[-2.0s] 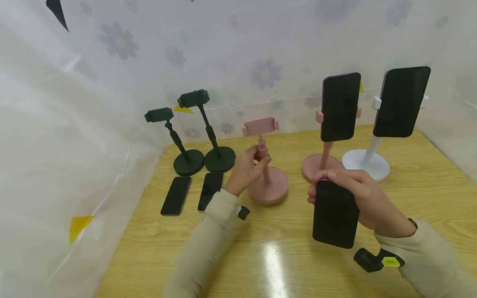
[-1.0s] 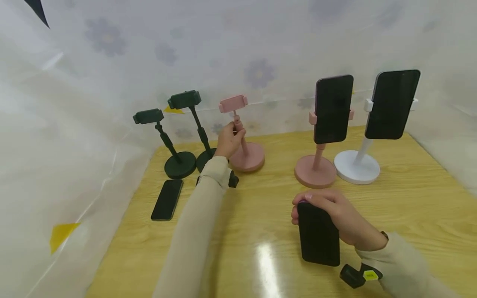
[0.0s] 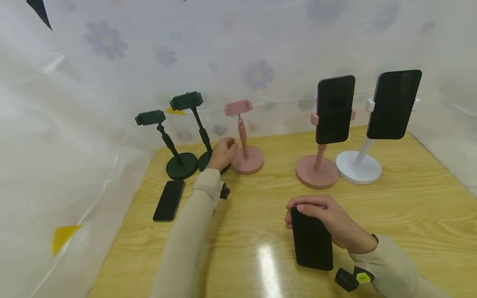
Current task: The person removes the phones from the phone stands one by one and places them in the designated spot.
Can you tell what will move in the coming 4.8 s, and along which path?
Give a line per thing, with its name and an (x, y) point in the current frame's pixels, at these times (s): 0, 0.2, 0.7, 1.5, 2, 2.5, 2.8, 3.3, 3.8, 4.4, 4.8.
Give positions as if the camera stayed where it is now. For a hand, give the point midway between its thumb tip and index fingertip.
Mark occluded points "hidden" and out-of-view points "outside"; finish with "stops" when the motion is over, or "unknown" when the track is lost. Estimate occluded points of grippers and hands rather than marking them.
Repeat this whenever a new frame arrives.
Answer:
black phone with cracked screen: (312, 238) (308, 237) (299, 228) (268, 202) (254, 195) (252, 193) (252, 194) (250, 196) stops
left hand: (239, 141) (234, 145) (226, 164) (226, 172) (218, 177) (219, 183) (218, 188) (217, 191) (219, 190) (222, 190) (226, 191)
right hand: (295, 207) (292, 207) (288, 199) (262, 179) (251, 173) (249, 172) (252, 173) (253, 174) (256, 196) (258, 204) (258, 205)

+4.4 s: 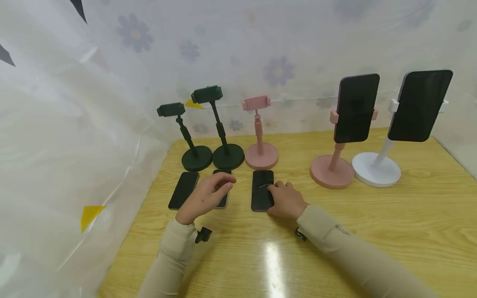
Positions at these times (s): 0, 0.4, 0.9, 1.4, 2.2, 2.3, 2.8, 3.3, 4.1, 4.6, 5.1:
large pink phone stand: (339, 148) (339, 148) (339, 148) (339, 148) (339, 148) (339, 149) (339, 150) (338, 150) (320, 160) (303, 174) (300, 193)
black phone with purple edge: (356, 108) (356, 108) (356, 108) (356, 108) (356, 108) (355, 109) (354, 111) (352, 113) (330, 125) (309, 141) (307, 161)
left hand: (237, 183) (241, 183) (264, 174) (302, 151) (345, 138) (350, 137) (356, 137) (353, 139) (333, 150) (314, 164) (314, 184)
right hand: (271, 200) (270, 200) (303, 203) (330, 208) (350, 222) (355, 223) (373, 230) (370, 230) (358, 228) (347, 223) (342, 215)

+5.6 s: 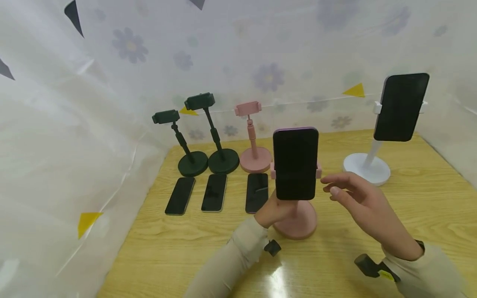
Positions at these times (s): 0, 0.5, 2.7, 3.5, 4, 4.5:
right hand: (330, 184) (320, 140) (275, 131) (275, 128) stops

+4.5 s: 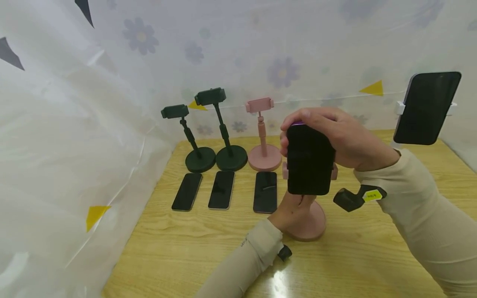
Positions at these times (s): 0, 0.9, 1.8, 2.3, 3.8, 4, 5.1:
black phone with purple edge: (310, 160) (310, 157) (310, 155) (310, 153) (309, 151) (310, 150) (311, 146)
left hand: (321, 186) (320, 187) (321, 187) (320, 188) (319, 190) (318, 191) (314, 197)
right hand: (293, 125) (294, 122) (293, 119) (295, 118) (295, 114) (294, 114) (295, 109)

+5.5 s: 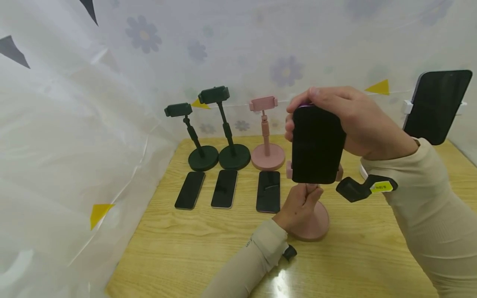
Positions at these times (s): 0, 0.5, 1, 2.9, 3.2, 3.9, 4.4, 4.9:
large pink phone stand: (312, 195) (312, 196) (311, 196) (309, 194) (311, 195) (311, 195) (311, 159) (307, 137)
black phone with purple edge: (317, 144) (319, 141) (320, 141) (363, 196) (380, 208) (381, 242) (376, 260) (376, 267)
left hand: (318, 196) (320, 194) (320, 194) (322, 187) (322, 188) (318, 193) (319, 158) (313, 135)
right hand: (302, 106) (304, 102) (305, 103) (363, 132) (378, 149) (375, 198) (362, 218) (358, 229)

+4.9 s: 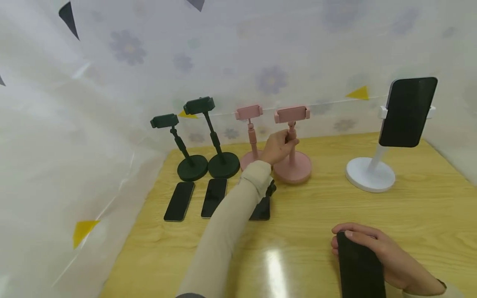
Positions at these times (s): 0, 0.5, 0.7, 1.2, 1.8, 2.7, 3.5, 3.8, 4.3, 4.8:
black phone with purple edge: (361, 270) (362, 269) (362, 270) (365, 275) (328, 237) (300, 197) stops
left hand: (299, 141) (298, 137) (299, 137) (299, 135) (270, 165) (256, 192) (263, 199) (268, 196) (316, 174) (359, 159)
right hand: (344, 233) (341, 237) (340, 239) (341, 242) (317, 211) (302, 175) (299, 201) (309, 207) (354, 226) (385, 250)

